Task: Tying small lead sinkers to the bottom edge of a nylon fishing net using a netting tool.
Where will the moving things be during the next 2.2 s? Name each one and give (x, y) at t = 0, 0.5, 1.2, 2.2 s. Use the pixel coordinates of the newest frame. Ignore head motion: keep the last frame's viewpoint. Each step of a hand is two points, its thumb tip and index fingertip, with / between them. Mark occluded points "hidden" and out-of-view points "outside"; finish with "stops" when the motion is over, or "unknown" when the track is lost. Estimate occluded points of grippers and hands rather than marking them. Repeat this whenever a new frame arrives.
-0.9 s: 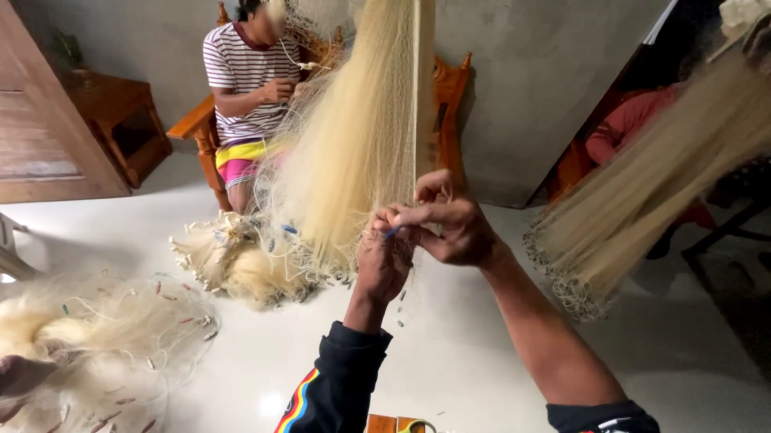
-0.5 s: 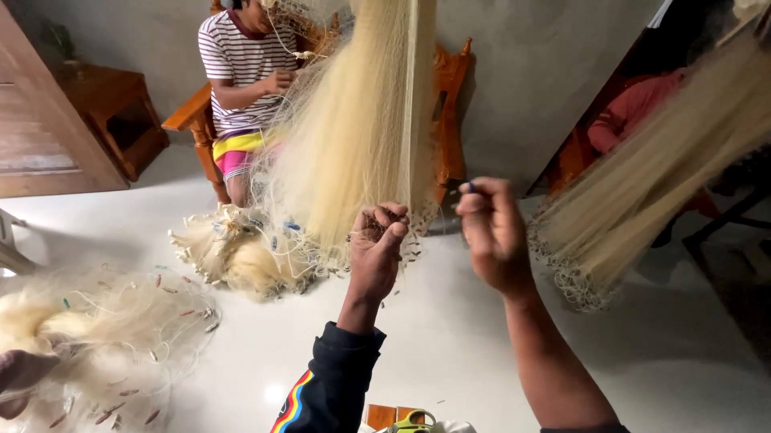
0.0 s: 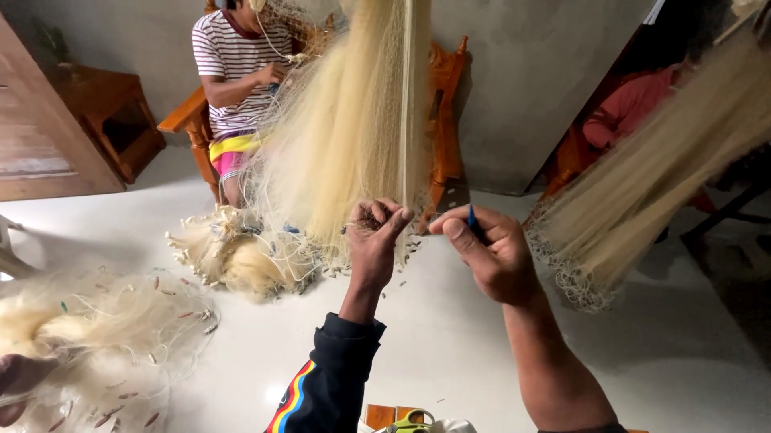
blue netting needle: (473, 223) (423, 214) (402, 211) (411, 208)
left hand: (414, 213)/(385, 222) (379, 199)/(375, 211) (371, 201)/(388, 219) (374, 208)/(396, 219)
right hand: (448, 224)/(434, 228) (429, 211)/(411, 211) (411, 206)/(407, 201) (428, 202)/(423, 183)

